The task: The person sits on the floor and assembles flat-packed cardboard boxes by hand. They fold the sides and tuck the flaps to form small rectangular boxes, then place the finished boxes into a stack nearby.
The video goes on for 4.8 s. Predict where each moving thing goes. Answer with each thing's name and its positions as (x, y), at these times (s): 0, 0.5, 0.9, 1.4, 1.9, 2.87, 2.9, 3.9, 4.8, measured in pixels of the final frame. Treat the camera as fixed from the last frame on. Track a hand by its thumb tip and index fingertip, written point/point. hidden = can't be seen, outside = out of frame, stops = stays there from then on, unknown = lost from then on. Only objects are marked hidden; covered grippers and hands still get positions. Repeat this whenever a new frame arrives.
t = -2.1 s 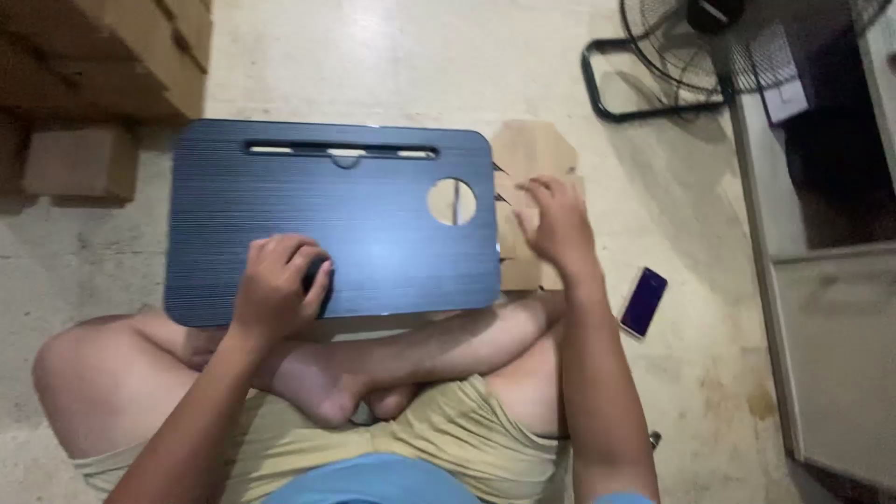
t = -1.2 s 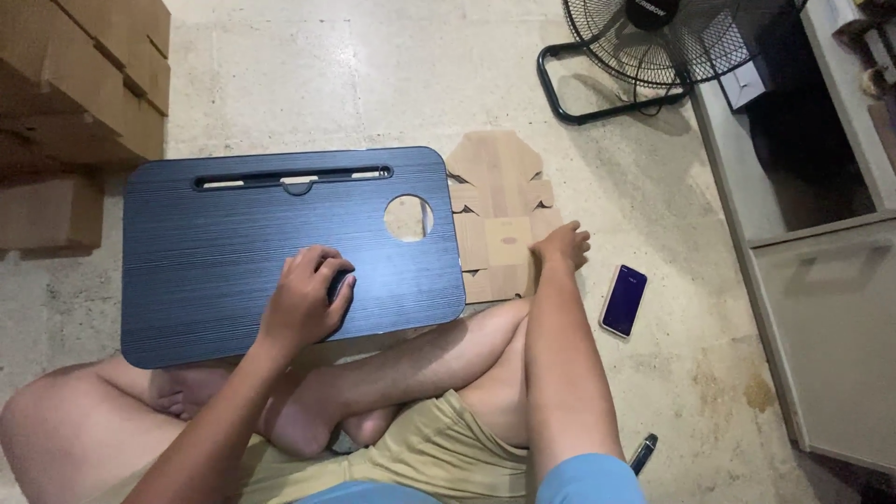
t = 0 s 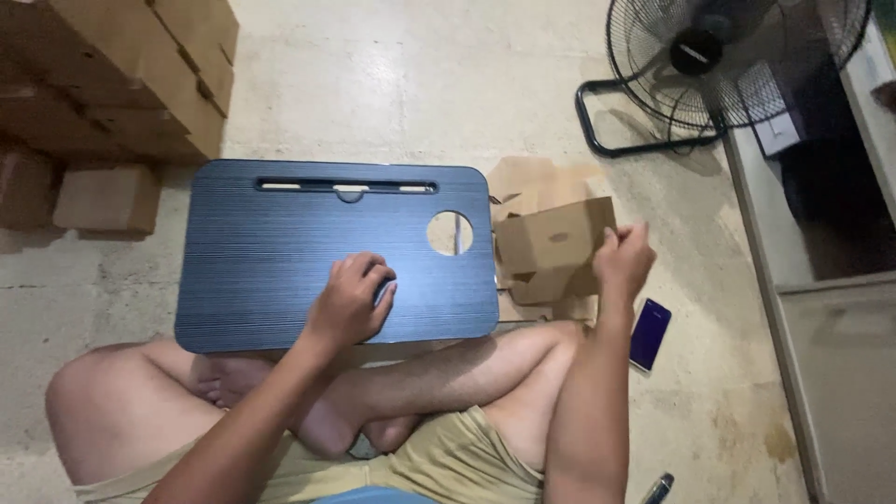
brown wood-grain cardboard box: (552, 245) (393, 236) (328, 272) (341, 265) (333, 268) (336, 271) (335, 271) (367, 266) (320, 285)
left hand: (394, 286)/(394, 278) (393, 375)/(401, 360) (342, 280)/(338, 240) (366, 280)/(350, 229) (365, 284)/(349, 231) (368, 286)/(351, 235) (368, 286)/(351, 236) (318, 288)/(302, 247) (242, 249)/(268, 230)
right hand: (611, 234)/(620, 238) (395, 298)/(397, 306) (371, 362)/(366, 321) (427, 277)/(464, 227) (437, 262)/(456, 210) (378, 290)/(398, 245) (379, 289)/(398, 246) (492, 250)/(482, 238) (345, 309)/(368, 253)

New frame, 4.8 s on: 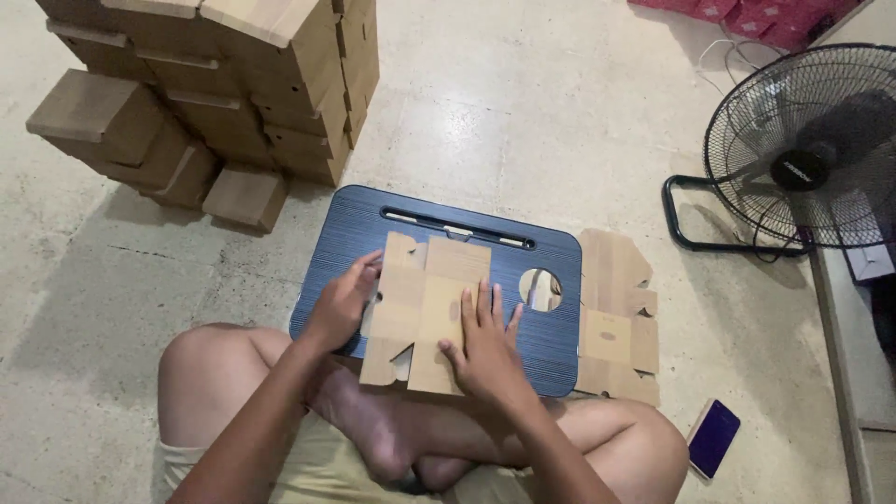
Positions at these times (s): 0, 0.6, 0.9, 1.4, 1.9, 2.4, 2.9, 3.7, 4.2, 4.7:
brown wood-grain cardboard box: (431, 311) (445, 309) (462, 312) (462, 317) (447, 311) (465, 313) (469, 312) (446, 310) stops
left hand: (373, 265)/(386, 252) (394, 313)/(447, 280) (487, 385)/(490, 335) (451, 343)/(455, 300) (355, 272)/(322, 267) (441, 324)/(433, 313) (471, 365)/(452, 305) (432, 335)/(440, 288) (433, 334)/(435, 295) (434, 335)/(437, 295)
right hand: (436, 338)/(463, 291) (494, 302)/(492, 265) (656, 294)/(601, 264) (496, 351)/(499, 302) (489, 353)/(494, 300) (489, 353)/(495, 298) (489, 355)/(497, 299) (530, 386)/(513, 324) (517, 352)/(534, 294) (529, 302)/(529, 288)

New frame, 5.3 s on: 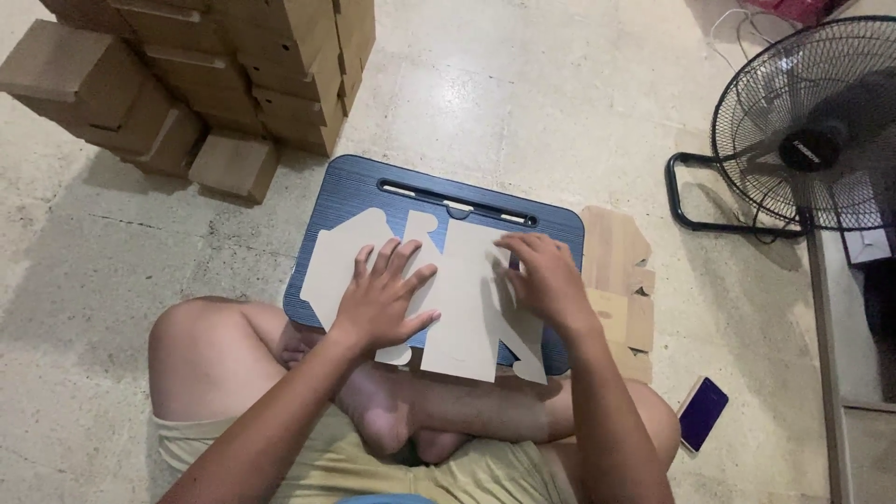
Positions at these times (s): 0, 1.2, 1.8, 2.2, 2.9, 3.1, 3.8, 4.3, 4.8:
brown wood-grain cardboard box: (440, 294) (431, 289) (422, 292) (422, 293) (441, 299) (439, 296) (429, 291) (433, 291) (439, 292)
left hand: (435, 314)/(436, 274) (385, 281)/(379, 248) (388, 283)/(380, 253) (387, 281)/(380, 251) (381, 270)/(380, 252) (382, 270)/(381, 255) (343, 266)/(351, 264) (344, 269)/(345, 264) (343, 269)/(342, 266)
right hand: (510, 275)/(494, 244) (461, 277)/(470, 278) (420, 255)/(422, 196) (418, 250)/(427, 212) (379, 336)/(387, 271) (400, 372)/(386, 314) (418, 307)/(418, 271) (354, 310)/(344, 295) (342, 303)/(356, 244)

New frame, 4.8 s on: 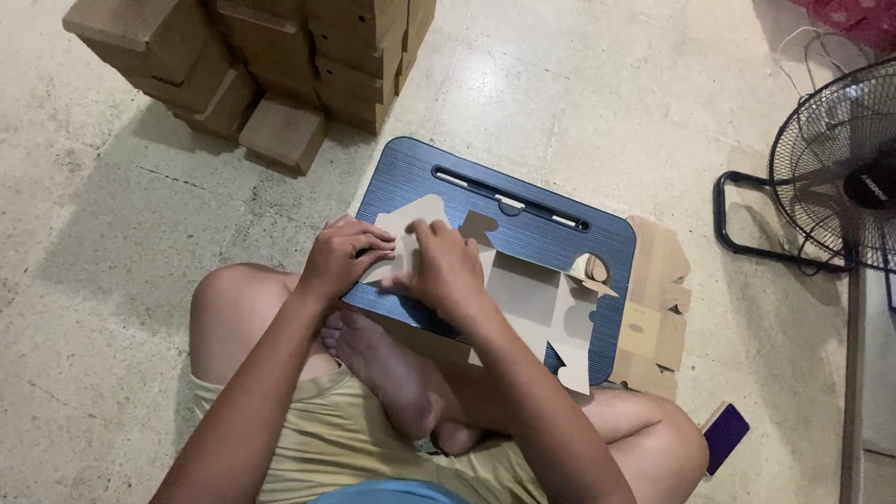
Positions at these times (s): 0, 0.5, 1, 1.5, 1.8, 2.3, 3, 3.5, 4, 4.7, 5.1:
brown wood-grain cardboard box: (487, 288) (489, 286) (499, 291) (480, 288) (486, 280) (488, 267) (491, 260) (487, 256) (488, 254) (494, 258) (482, 255)
left hand: (393, 252)/(393, 249) (393, 252)/(392, 249) (394, 254)/(395, 249) (486, 417)/(518, 339) (495, 349)/(511, 319) (512, 328)/(513, 314) (508, 290)/(508, 290) (510, 294)/(510, 292) (511, 290)/(512, 295) (462, 352)/(479, 286) (462, 294)/(462, 289)
right hand: (391, 287)/(411, 229) (424, 233)/(424, 189) (421, 261)/(419, 235) (559, 424)/(563, 340) (580, 360)/(567, 346) (575, 324)/(574, 321) (561, 307)/(573, 305) (550, 305)/(556, 303) (543, 297)/(542, 297) (549, 303)/(532, 305) (533, 299)/(525, 298)

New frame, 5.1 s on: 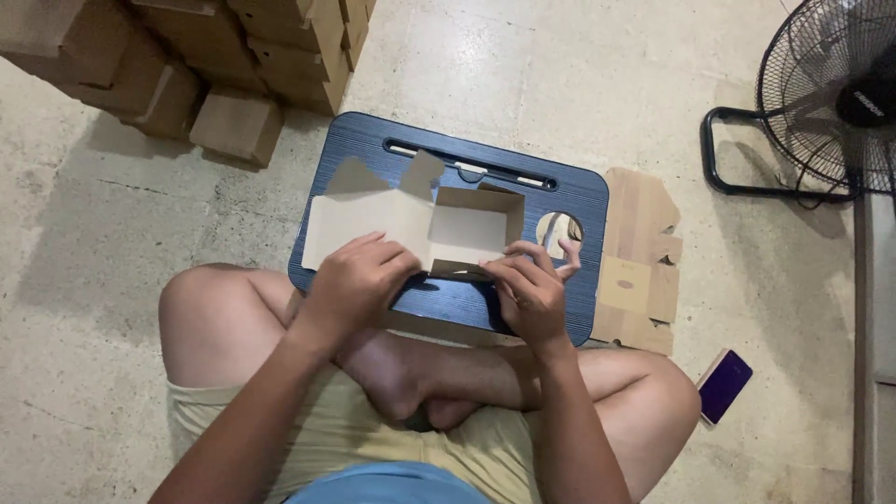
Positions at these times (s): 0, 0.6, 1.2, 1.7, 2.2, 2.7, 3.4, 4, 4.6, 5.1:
brown wood-grain cardboard box: (431, 228) (439, 218) (445, 198) (439, 216) (463, 222) (492, 226) (487, 224) stops
left hand: (414, 271)/(415, 266) (450, 263)/(458, 260) (420, 236)/(429, 240) (425, 304)/(426, 266) (408, 265)/(418, 261) (445, 271)/(460, 259) (433, 277)/(433, 269) (434, 277)/(427, 279) (433, 268)/(426, 265) (437, 265)/(433, 261)
right hand: (492, 268)/(481, 267) (490, 269)/(480, 274) (444, 303)/(442, 295) (467, 287)/(458, 270) (457, 276)/(452, 286) (471, 264)/(475, 267) (459, 264)/(456, 266) (451, 263)/(453, 273) (461, 257)/(448, 258) (463, 266)/(455, 266)

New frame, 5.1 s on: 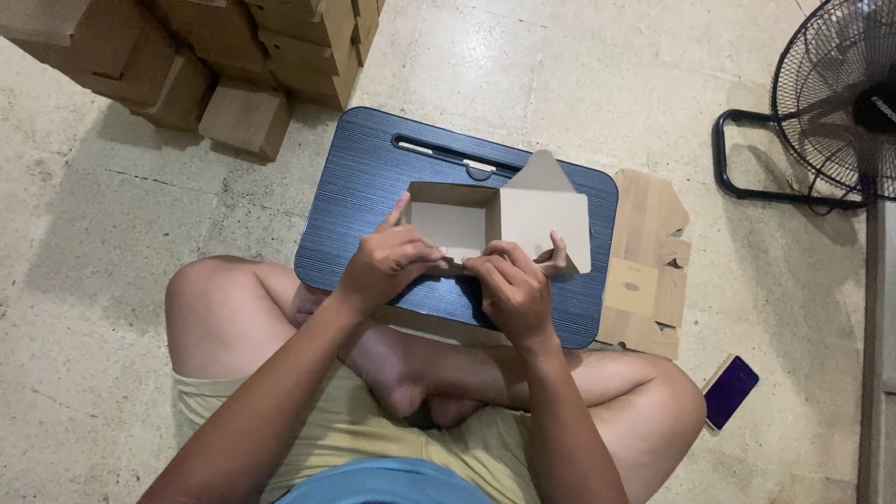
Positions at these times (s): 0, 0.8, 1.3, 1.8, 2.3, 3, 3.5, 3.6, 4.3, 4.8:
brown wood-grain cardboard box: (493, 225) (487, 222) (473, 238) (505, 286) (511, 294) (457, 227) (467, 249) (465, 250) (453, 264) (457, 271)
left hand: (444, 263)/(440, 258) (444, 275)/(390, 211) (447, 284)/(425, 192) (470, 355)/(497, 253) (474, 368)/(504, 269) (382, 174)/(428, 192) (430, 230)/(401, 194) (438, 248)/(415, 193) (442, 328)/(429, 219) (446, 335)/(430, 224)
right hand: (470, 264)/(463, 264) (531, 269)/(547, 259) (554, 269)/(559, 267) (517, 281)/(535, 274) (510, 293)/(549, 297) (480, 367)/(520, 269) (506, 276)/(504, 239) (512, 271)/(500, 239) (509, 274)/(475, 263) (494, 287)/(466, 272)

